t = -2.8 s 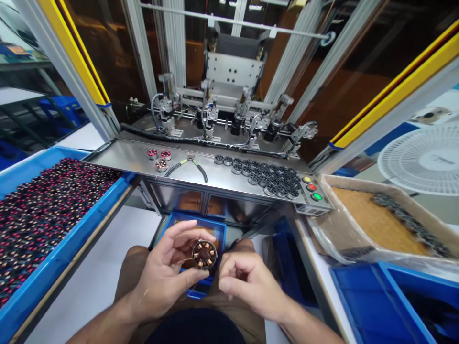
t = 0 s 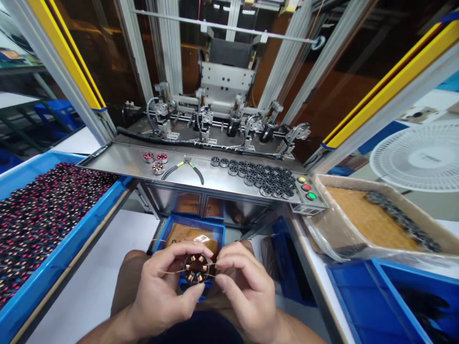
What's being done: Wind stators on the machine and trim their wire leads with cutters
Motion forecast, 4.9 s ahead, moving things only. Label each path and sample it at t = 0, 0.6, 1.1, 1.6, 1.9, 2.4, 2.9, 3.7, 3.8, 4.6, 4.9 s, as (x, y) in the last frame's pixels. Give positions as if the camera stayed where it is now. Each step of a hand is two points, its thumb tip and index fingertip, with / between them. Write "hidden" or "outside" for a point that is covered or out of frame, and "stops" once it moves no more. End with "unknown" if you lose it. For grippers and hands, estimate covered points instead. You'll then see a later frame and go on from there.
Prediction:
copper-wound stator: (196, 269) (196, 271) (205, 277) (208, 270) (209, 268) (213, 257) (214, 261) (216, 273) (216, 271) (215, 274) (217, 285)
left hand: (202, 277)/(206, 252) (201, 279)/(202, 252) (212, 298)/(216, 266) (219, 285)/(210, 256) (219, 288)/(206, 250) (209, 271)/(220, 252) (192, 286)/(189, 267) (215, 287)/(206, 257) (213, 286)/(207, 253) (209, 287)/(205, 260) (211, 282)/(223, 277)
right hand: (217, 275)/(215, 269) (216, 288)/(214, 291) (215, 305)/(211, 292) (235, 285)/(227, 278) (230, 275)/(223, 278) (231, 262)/(226, 270) (232, 260)/(227, 270) (230, 259)/(229, 279) (228, 258)/(227, 278) (230, 257)/(228, 275) (239, 288)/(230, 288)

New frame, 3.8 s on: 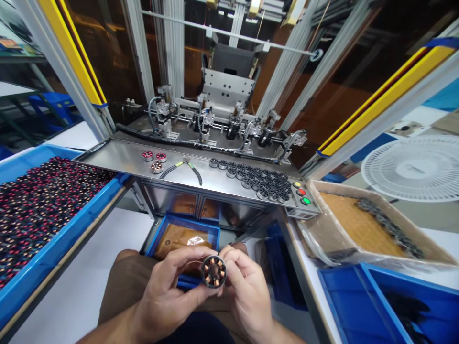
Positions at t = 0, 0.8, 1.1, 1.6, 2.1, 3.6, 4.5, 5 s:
copper-wound stator: (213, 271) (212, 275) (215, 285) (218, 279) (218, 273) (223, 271) (213, 247) (219, 267)
left hand: (210, 287)/(206, 254) (205, 287)/(203, 260) (209, 282)/(220, 278) (213, 287)/(218, 273) (202, 309)/(200, 262) (219, 263)/(236, 273) (209, 252)/(211, 228) (209, 275)/(213, 229)
right hand: (225, 259)/(224, 279) (227, 258)/(225, 276) (236, 288)/(227, 288) (229, 303)/(231, 274) (237, 275)/(231, 277) (246, 266)/(238, 275) (225, 262)/(228, 285) (243, 266)/(212, 275)

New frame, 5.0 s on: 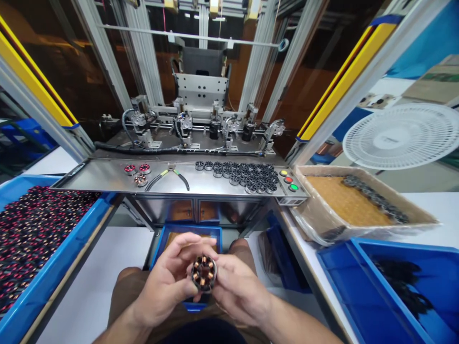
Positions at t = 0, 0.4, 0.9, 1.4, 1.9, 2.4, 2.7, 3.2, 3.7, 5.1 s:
copper-wound stator: (204, 272) (205, 272) (199, 266) (199, 280) (184, 284) (129, 264) (113, 265) (122, 264) (150, 255) (155, 267)
green and black wire cutters: (170, 172) (170, 172) (170, 172) (170, 172) (170, 172) (170, 172) (171, 171) (204, 229) (196, 312) (186, 293)
left hand: (194, 283)/(196, 235) (209, 292)/(211, 257) (204, 284)/(201, 251) (192, 289)/(208, 265) (184, 292)/(195, 270) (132, 277)/(127, 253) (104, 272)/(111, 252) (118, 268)/(120, 256) (154, 265)/(151, 241) (153, 275)/(154, 259)
right hand: (224, 268)/(198, 282) (215, 277)/(208, 259) (216, 275)/(214, 280) (214, 277)/(218, 286) (193, 321)/(199, 286) (173, 194)/(176, 185) (174, 174)/(180, 170) (220, 226)/(209, 219) outside/(191, 307) (203, 317)/(173, 271)

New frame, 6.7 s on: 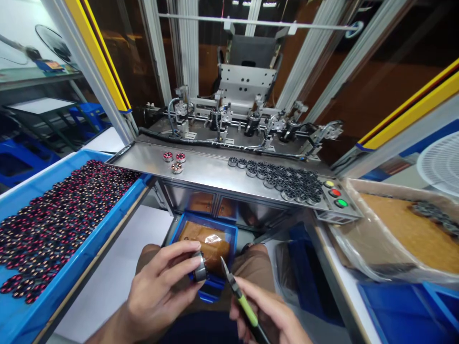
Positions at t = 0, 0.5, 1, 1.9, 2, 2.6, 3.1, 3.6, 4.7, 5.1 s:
copper-wound stator: (199, 267) (199, 267) (198, 267) (198, 265) (197, 264) (111, 267) outside (1, 271) hidden hidden
green and black wire cutters: (240, 296) (234, 300) (228, 304) (240, 280) (241, 277) (216, 191) (206, 158) (202, 160) (202, 163) (201, 165)
copper-wound stator: (177, 167) (177, 167) (177, 167) (177, 167) (177, 167) (177, 167) (177, 167) (177, 167) (170, 165) (177, 245)
left hand: (193, 273)/(202, 262) (189, 274)/(199, 261) (187, 274)/(195, 263) (187, 274)/(197, 265) (186, 274)/(198, 265) (111, 279)/(101, 253) outside (14, 274)/(11, 253) (180, 168)/(173, 149) (173, 254)/(141, 223)

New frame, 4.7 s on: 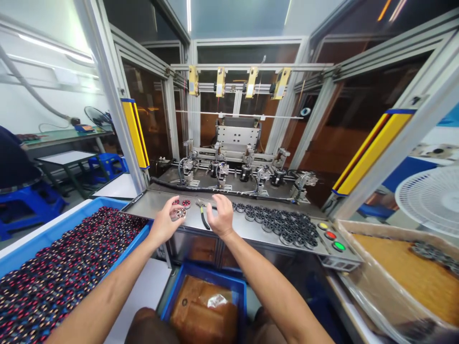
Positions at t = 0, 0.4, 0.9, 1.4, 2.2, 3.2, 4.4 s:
copper-wound stator: (177, 212) (186, 296) (195, 322) (201, 313) (210, 333) outside outside
left hand: (186, 215)/(181, 199) (181, 307)/(164, 271) (195, 336)/(179, 284) (200, 328)/(191, 279) outside/(197, 299) outside/(209, 320) outside/(209, 321)
right hand: (209, 204)/(210, 198) (196, 302)/(200, 313) outside outside outside/(232, 342) (227, 320)/(226, 335) (222, 342)/outside

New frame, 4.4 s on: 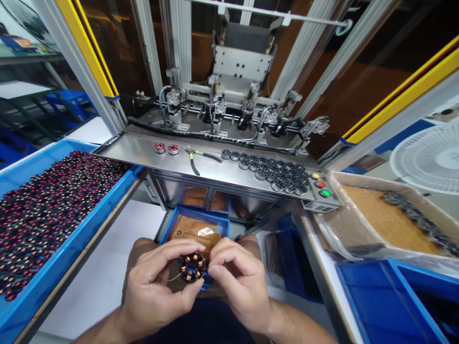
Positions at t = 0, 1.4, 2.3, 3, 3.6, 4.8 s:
copper-wound stator: (193, 267) (196, 281) (197, 269) (205, 253) (208, 269) (210, 269)
left hand: (195, 275)/(198, 251) (203, 301)/(209, 266) (208, 285)/(194, 249) (187, 269)/(204, 245) (200, 280)/(213, 266) (199, 280)/(199, 249)
right hand: (210, 267)/(212, 272) (207, 321)/(200, 294) (218, 270)/(212, 278) (225, 256)/(218, 265) (227, 271)/(222, 276) (222, 252)/(224, 272)

